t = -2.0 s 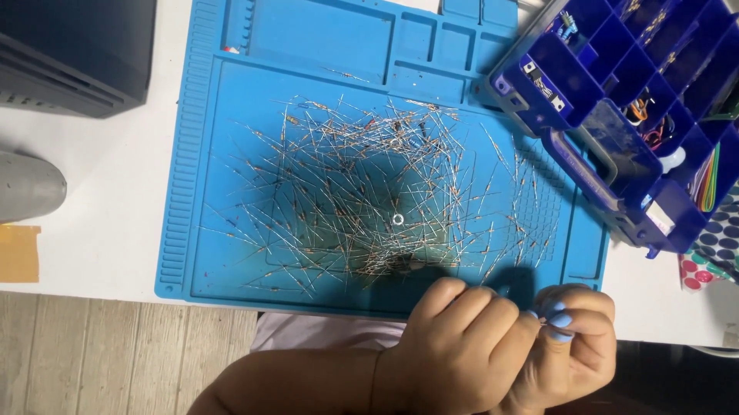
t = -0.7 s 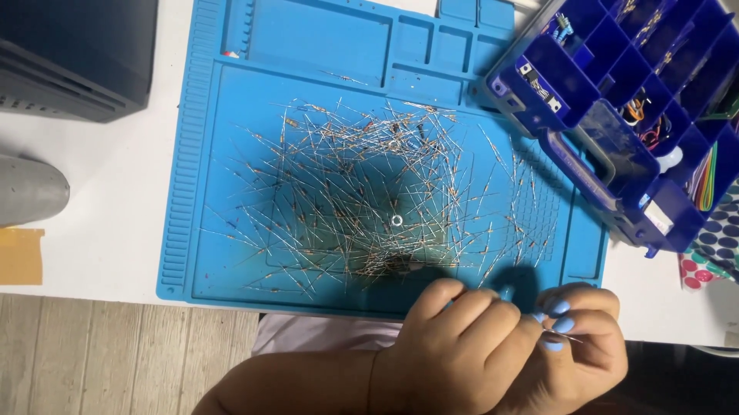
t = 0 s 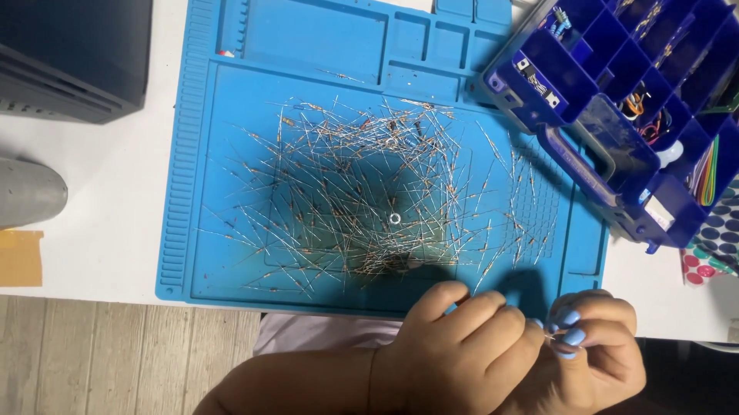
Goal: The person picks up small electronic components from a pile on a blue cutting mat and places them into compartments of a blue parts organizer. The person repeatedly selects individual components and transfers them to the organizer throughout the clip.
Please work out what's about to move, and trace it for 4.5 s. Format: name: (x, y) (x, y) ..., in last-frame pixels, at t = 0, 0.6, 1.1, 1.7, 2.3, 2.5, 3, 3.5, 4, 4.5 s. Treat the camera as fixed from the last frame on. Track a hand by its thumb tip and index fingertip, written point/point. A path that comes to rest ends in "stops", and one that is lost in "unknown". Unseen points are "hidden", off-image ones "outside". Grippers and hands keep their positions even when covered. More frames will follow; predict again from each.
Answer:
small wire-lead electronic component: (551, 335) (552, 340) (556, 347) (563, 357) (559, 360) (560, 360) (561, 348) (551, 345) (557, 350) (555, 367)
left hand: (540, 340)/(529, 329) (541, 343)/(533, 333) (545, 344)/(543, 336) (549, 362)/(549, 352) (545, 361)/(547, 348) (545, 360)/(547, 347) (546, 341)/(546, 342) (546, 341)/(534, 352) (553, 347)/(542, 356) (538, 349)/(539, 361)
right hand: (562, 333)/(558, 343) (546, 342)/(548, 336) (544, 340)/(561, 344) (555, 348)/(570, 355) (556, 350)/(565, 359) (564, 345)/(571, 364) (593, 352)/(625, 358) (555, 352)/(550, 338) (589, 352)/(573, 360) (563, 367)/(550, 352)

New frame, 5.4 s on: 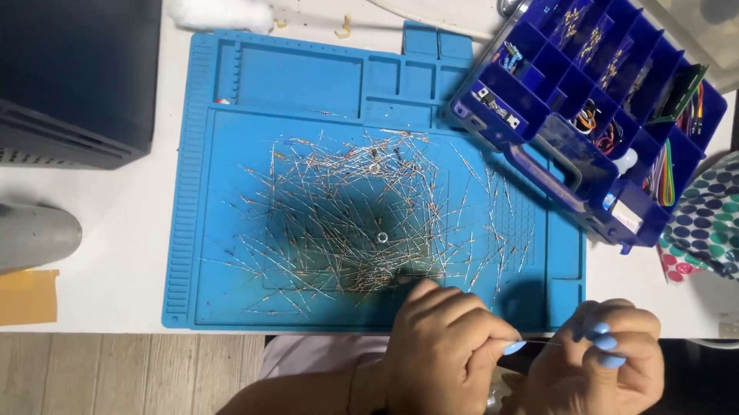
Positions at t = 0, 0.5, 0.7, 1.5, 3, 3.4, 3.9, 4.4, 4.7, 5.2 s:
left hand: (512, 328)/(506, 343) (512, 340)/(519, 339) (514, 345)/(520, 339) (507, 333)/(513, 335) (522, 356)/(522, 352) (522, 367)/(519, 361) (522, 373)/(514, 361) (534, 355)/(529, 358) (527, 360)/(521, 360) (514, 375)/(517, 371)
right hand: (601, 347)/(594, 355) (540, 352)/(533, 336) (537, 350)/(532, 342) (559, 339)/(561, 339) (545, 340)/(536, 343) (556, 337)/(544, 340) (570, 346)/(559, 349) (555, 344)/(547, 348) (549, 342)/(543, 346) (563, 337)/(556, 344)

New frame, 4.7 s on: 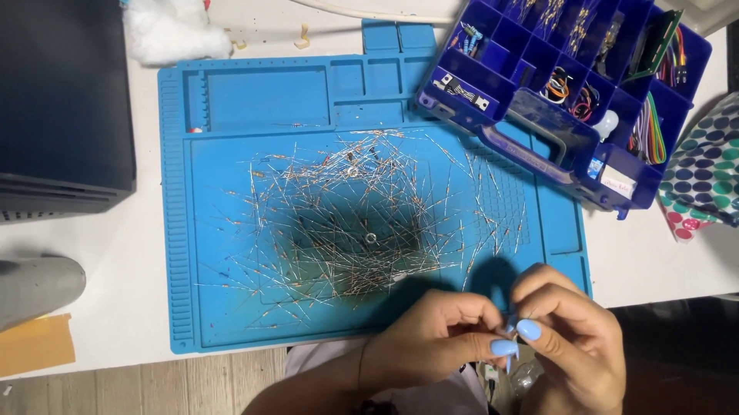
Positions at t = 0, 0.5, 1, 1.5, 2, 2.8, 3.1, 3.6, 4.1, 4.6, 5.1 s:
small wire-lead electronic component: (513, 333) (519, 333) (514, 329) (531, 319) (528, 331) outside hidden hidden hidden hidden hidden
left hand: (509, 348)/(503, 348) (498, 364)/(503, 359) (510, 345)/(509, 338) (510, 346)/(512, 342) (512, 354)/(523, 341) (490, 320)/(496, 311) (433, 310)/(445, 306) (323, 309)/(331, 300) (321, 299)/(325, 291) (436, 214)/(444, 225) (473, 231)/(470, 215)
right hand: (522, 328)/(520, 332) (537, 321)/(533, 328) (529, 326)/(520, 334) (552, 310)/(542, 317) (543, 320)/(537, 331) outside outside outside (639, 179)/(638, 180) (529, 249)/(516, 237) (505, 230)/(508, 208)

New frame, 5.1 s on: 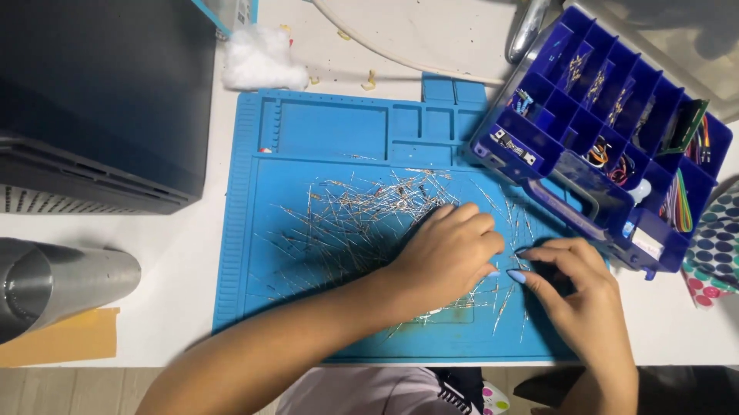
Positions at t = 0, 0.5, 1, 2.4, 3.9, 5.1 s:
small wire-lead electronic component: hidden hidden (513, 260) (532, 273) hidden hidden
left hand: (489, 273)/(489, 259) (473, 246)/(481, 258) (496, 272)/(483, 253) (529, 275)/(520, 275) (540, 282)/(537, 289) (478, 270)/(474, 278)
right hand: (519, 276)/(523, 256) (520, 274)/(523, 255) (530, 265)/(528, 260) (537, 285)/(539, 269) (674, 110)/(680, 134) (551, 309)/(549, 296)

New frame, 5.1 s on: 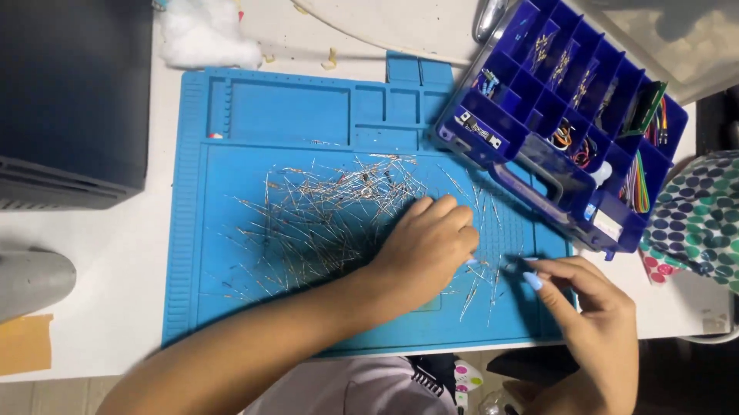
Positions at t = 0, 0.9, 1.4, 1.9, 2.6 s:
small wire-lead electronic components: (497, 267) (511, 267) (509, 271) (515, 265) hidden
left hand: (462, 247)/(459, 255) (475, 267)/(464, 267) (479, 271)/(502, 271) (501, 273)/(500, 273) (490, 217)/(487, 221)
right hand: (534, 282)/(531, 269) (541, 262)/(538, 264) (529, 266)/(519, 272) (523, 256)/(520, 263) outside/(587, 9)

